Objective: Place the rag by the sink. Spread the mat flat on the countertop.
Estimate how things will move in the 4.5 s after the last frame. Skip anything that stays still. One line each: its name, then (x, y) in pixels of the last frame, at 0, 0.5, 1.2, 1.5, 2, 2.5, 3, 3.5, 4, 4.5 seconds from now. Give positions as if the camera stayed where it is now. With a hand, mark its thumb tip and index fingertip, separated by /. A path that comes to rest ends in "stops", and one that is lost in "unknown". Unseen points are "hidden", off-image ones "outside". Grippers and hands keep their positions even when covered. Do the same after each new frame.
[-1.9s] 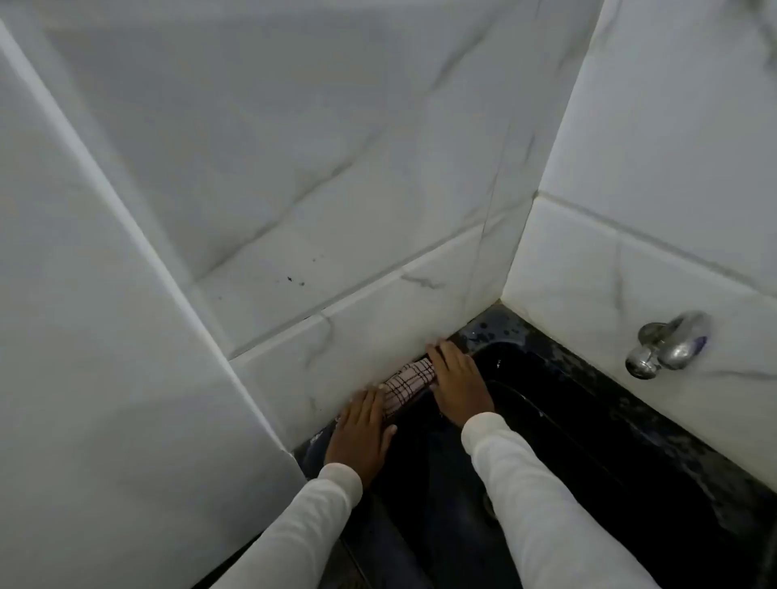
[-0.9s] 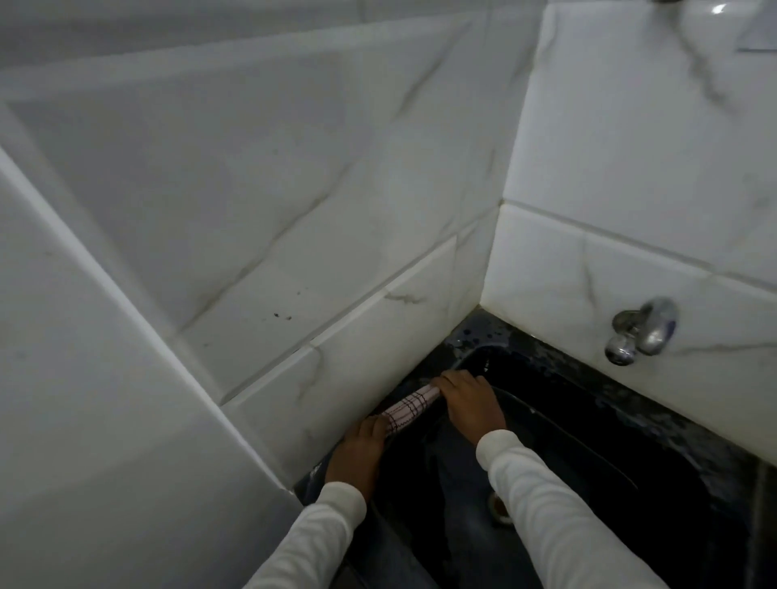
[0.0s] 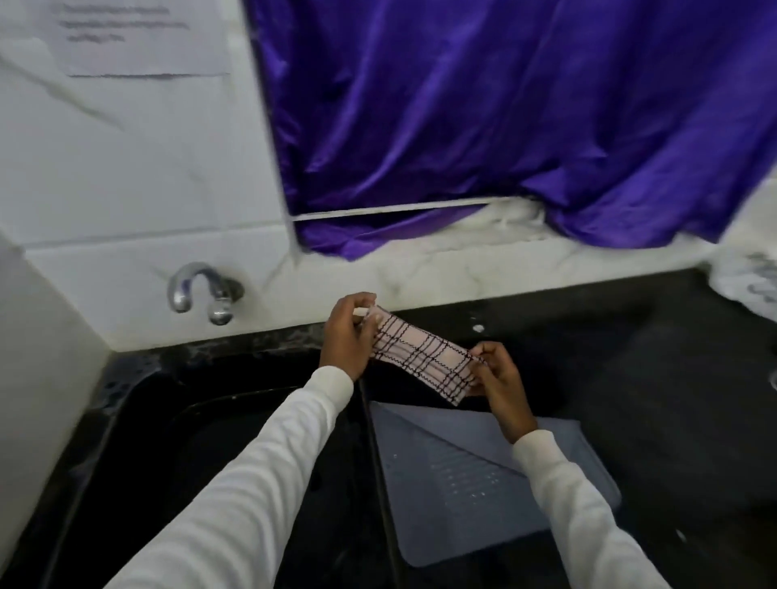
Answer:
pink plaid rag: (421, 353) (641, 403) (681, 415) (666, 384) (671, 422) stops
gray ribbed silicone mat: (480, 480) (480, 480) (480, 480) (480, 480) (499, 471) (500, 469) (496, 455) (490, 447) (482, 444) (481, 445)
left hand: (374, 317)/(373, 304) (580, 374)/(585, 349) (595, 415)/(605, 400) (568, 395)/(569, 371) (395, 423)/(392, 392) (388, 419)/(394, 407) (383, 404)/(384, 396) (376, 406)/(384, 393) (372, 409)/(384, 397) (394, 414)/(384, 392)
right hand: (474, 363)/(472, 356) (635, 455)/(660, 432) (653, 504)/(665, 481) (612, 446)/(611, 417) (561, 447)/(527, 433) (570, 450)/(556, 449) (550, 377)/(546, 371) (550, 379)/(543, 374) (542, 378)/(539, 374) (530, 385)/(533, 368)

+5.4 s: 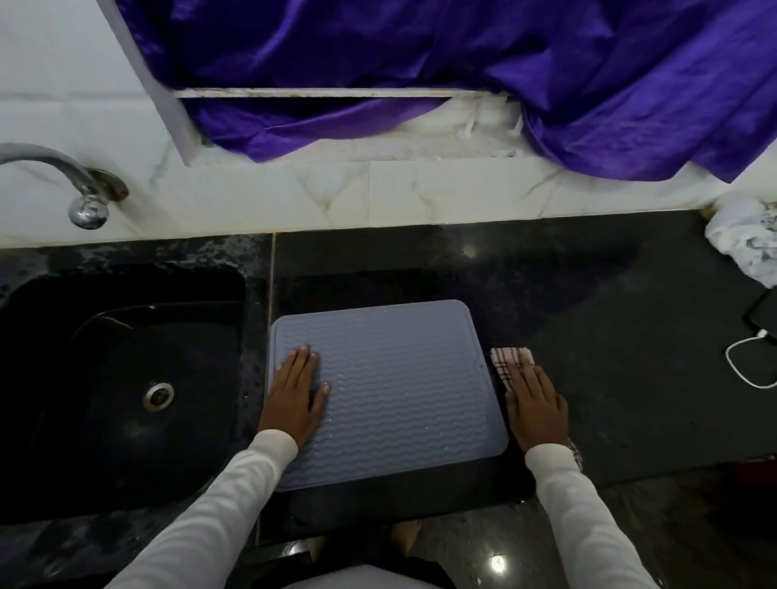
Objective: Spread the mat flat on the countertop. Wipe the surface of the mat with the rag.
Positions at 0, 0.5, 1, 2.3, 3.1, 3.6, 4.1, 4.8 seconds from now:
pink plaid rag: (512, 368) (495, 376) (213, 308) (302, 281) (431, 284) (247, 291) (248, 295) (406, 291)
left hand: (327, 384)/(311, 351) (322, 376)/(307, 345) (281, 347)/(277, 322) (277, 349)/(273, 319) (276, 346)/(274, 320) (279, 350)/(279, 323) (283, 355)/(278, 321) (278, 346)/(279, 321)
right hand: (512, 396)/(516, 367) (517, 363)/(512, 338) (292, 343)/(290, 313) (370, 346)/(359, 314) (473, 331)/(464, 304) (304, 345)/(303, 323) (317, 354)/(313, 324) (457, 331)/(448, 310)

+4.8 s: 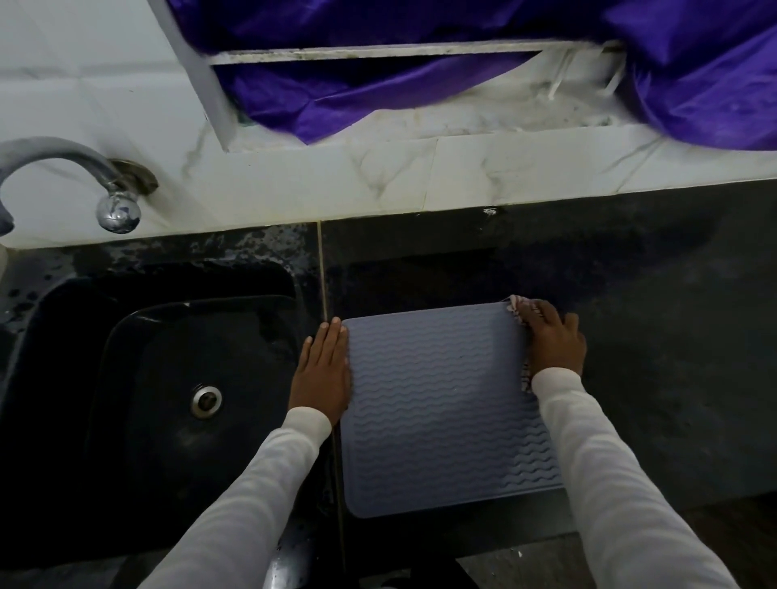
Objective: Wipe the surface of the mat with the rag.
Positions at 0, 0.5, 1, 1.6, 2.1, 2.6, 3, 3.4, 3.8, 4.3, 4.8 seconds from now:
pink plaid rag: (520, 313) (482, 331) (352, 339) (508, 371) (543, 359) (415, 336) (359, 355) (399, 348) (487, 340) (553, 334) (397, 331)
right hand: (537, 334)/(525, 310) (479, 319)/(468, 294) (370, 378)/(354, 337) (513, 344)/(498, 319) (550, 329)/(543, 311) (420, 345)/(425, 335) (376, 386)/(371, 356) (416, 382)/(411, 354) (498, 360)/(494, 343) (561, 344)/(562, 333) (415, 347)/(397, 321)

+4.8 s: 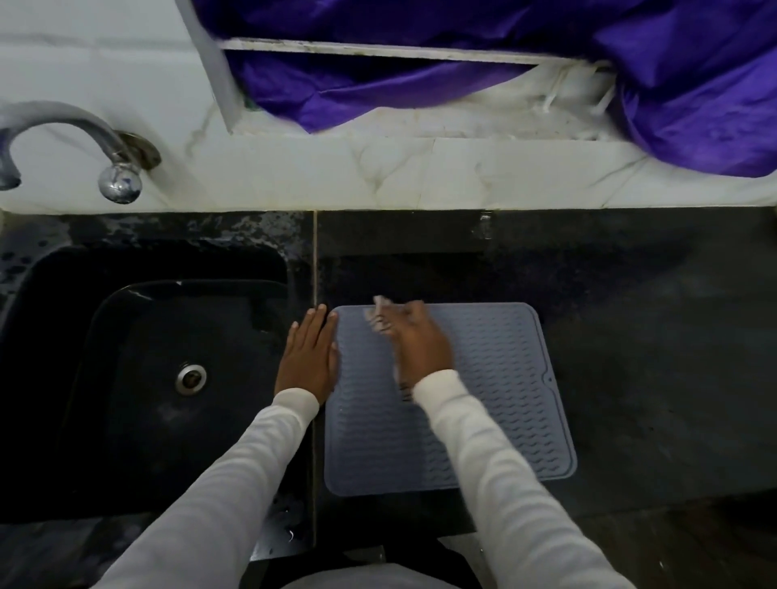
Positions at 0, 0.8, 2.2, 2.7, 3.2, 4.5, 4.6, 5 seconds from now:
pink plaid rag: (382, 318) (436, 328) (344, 323) (454, 363) (522, 357) (506, 364) (530, 362) (496, 312)
right hand: (398, 335)/(382, 309) (438, 343)/(432, 314) (354, 346)/(344, 311) (456, 336)/(448, 308) (521, 315)/(531, 315) (500, 315)/(501, 312) (521, 319)/(522, 315) (493, 309)/(500, 310)

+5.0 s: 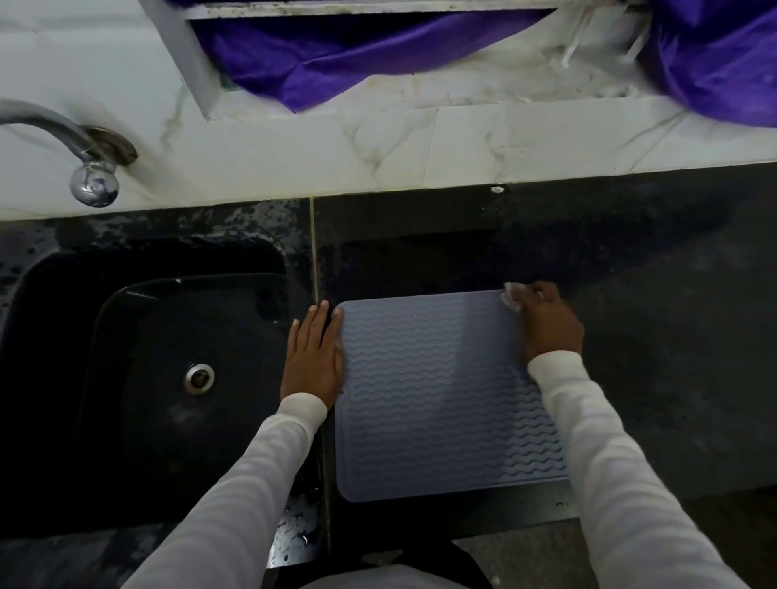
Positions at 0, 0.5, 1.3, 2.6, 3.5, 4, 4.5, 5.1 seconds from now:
pink plaid rag: (512, 300) (409, 316) (530, 356) (450, 376) (540, 367) (358, 351) (459, 397) (554, 388)
right hand: (509, 298)/(516, 298) (410, 320)/(409, 309) (538, 306)/(540, 306) (466, 353)/(450, 316) (551, 328)/(548, 303) (351, 368)/(357, 344) (472, 376)/(459, 337) (573, 359)/(564, 325)

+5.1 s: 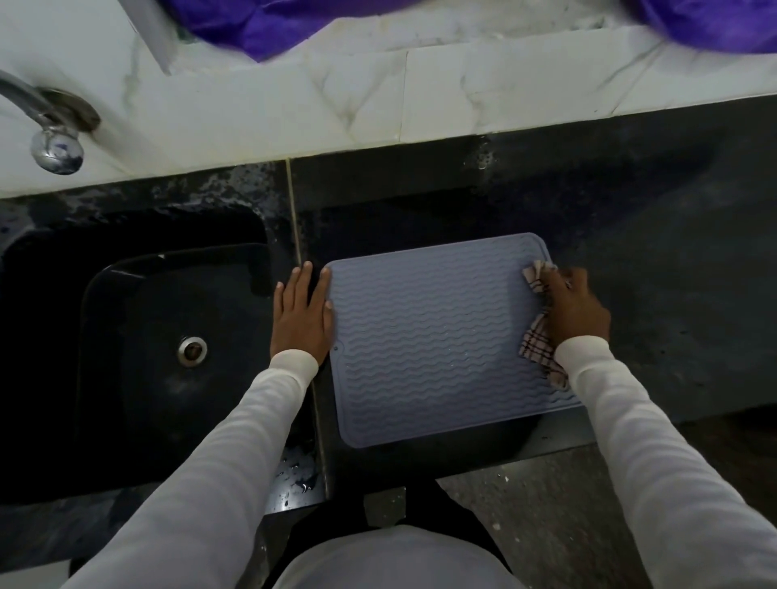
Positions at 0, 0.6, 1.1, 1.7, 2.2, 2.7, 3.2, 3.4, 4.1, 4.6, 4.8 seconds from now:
pink plaid rag: (538, 332) (378, 322) (378, 349) (536, 333) (540, 323) (347, 374) (430, 372) (467, 364) (543, 344) (341, 331) (343, 332)
right hand: (555, 303)/(546, 270) (377, 325)/(364, 296) (385, 350)/(371, 310) (548, 310)/(547, 280) (535, 284)/(550, 281) (358, 370)/(345, 345) (446, 357)/(433, 323) (474, 327)/(470, 310) (547, 306)/(558, 288) (360, 356)/(352, 320) (362, 372)/(356, 334)

